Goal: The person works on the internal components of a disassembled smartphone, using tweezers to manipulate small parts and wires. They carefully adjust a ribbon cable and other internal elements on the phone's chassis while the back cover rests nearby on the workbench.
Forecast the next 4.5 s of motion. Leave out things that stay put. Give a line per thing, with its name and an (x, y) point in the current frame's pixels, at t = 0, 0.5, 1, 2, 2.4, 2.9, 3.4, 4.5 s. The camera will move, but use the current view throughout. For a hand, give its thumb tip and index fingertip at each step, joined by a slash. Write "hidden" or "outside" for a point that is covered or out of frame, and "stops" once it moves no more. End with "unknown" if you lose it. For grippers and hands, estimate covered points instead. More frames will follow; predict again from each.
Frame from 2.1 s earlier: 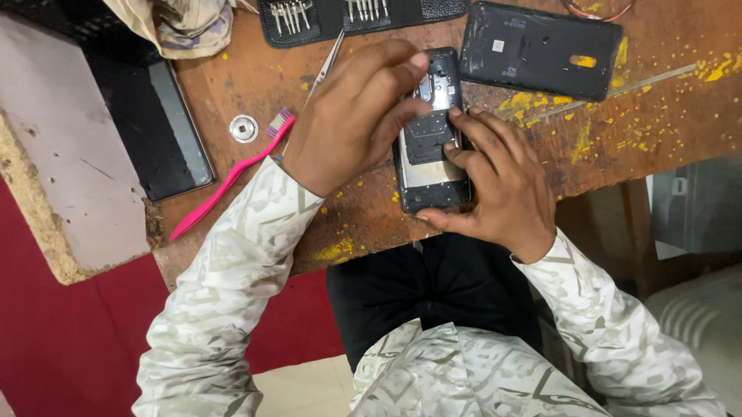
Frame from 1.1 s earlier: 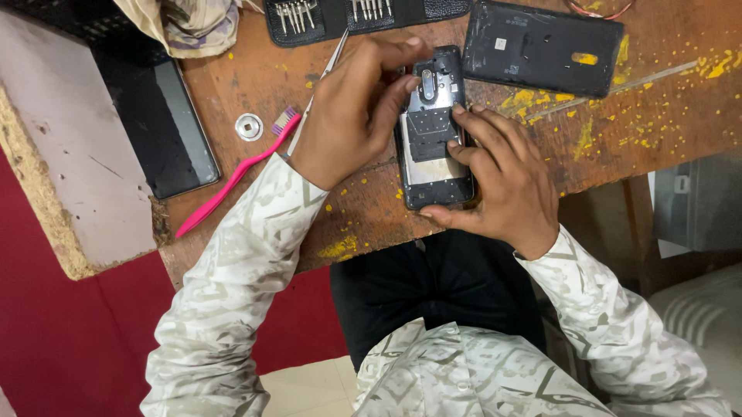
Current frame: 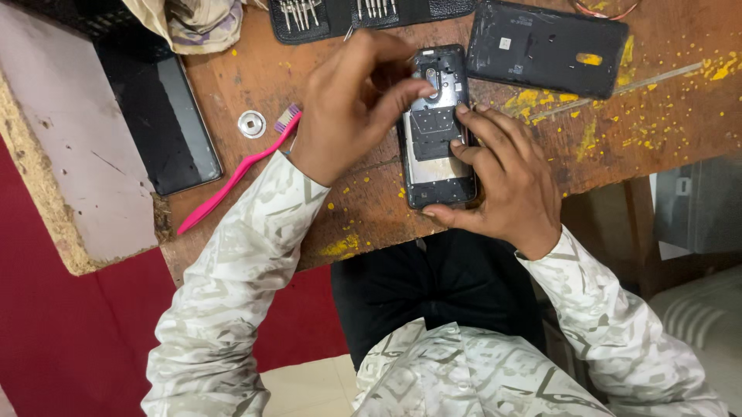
left hand: (426, 86)/(402, 52) (422, 79)/(413, 51) (421, 80)/(414, 50) (422, 70)/(393, 56) (425, 76)/(400, 61) (418, 82)/(396, 56) (406, 85)/(397, 61) (413, 76)/(400, 54)

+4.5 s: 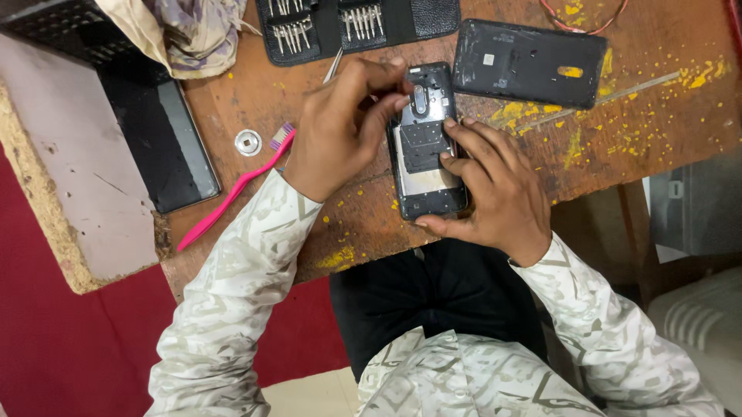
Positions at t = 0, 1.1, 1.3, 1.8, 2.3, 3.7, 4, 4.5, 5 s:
small precision screwdriver: (401, 88) hidden hidden hidden hidden (358, 32) (365, 28) (378, 31) (383, 35)
left hand: (401, 92)/(388, 72) (422, 114)/(405, 99) (423, 117)/(406, 96) (425, 115)/(405, 96) (425, 112)/(395, 93) (357, 15)/outside (372, 38)/(349, 17) (379, 38)/(362, 20) (384, 41)/(364, 27)
right hand: (418, 220)/(451, 163) (419, 221)/(451, 164) (420, 220)/(452, 164) (420, 221)/(453, 164) (420, 221)/(452, 163) (545, 89)/(549, 73) (549, 87)/(550, 78) (551, 86)/(548, 79) (552, 90)/(545, 82)

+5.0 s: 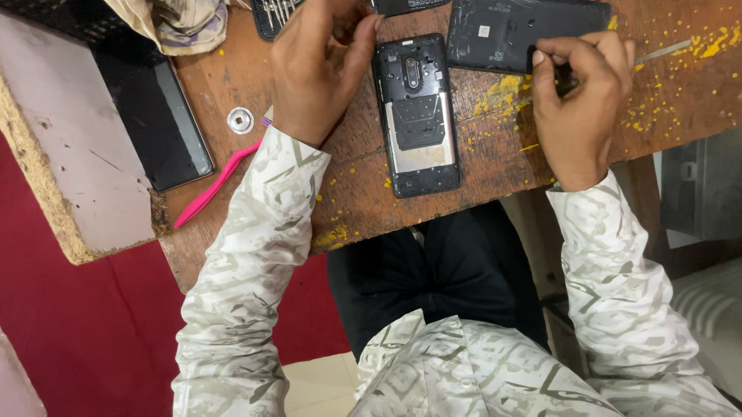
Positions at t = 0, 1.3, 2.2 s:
left hand: (372, 16)/(351, 0) (373, 16)/(356, 6) (389, 22)/(369, 10)

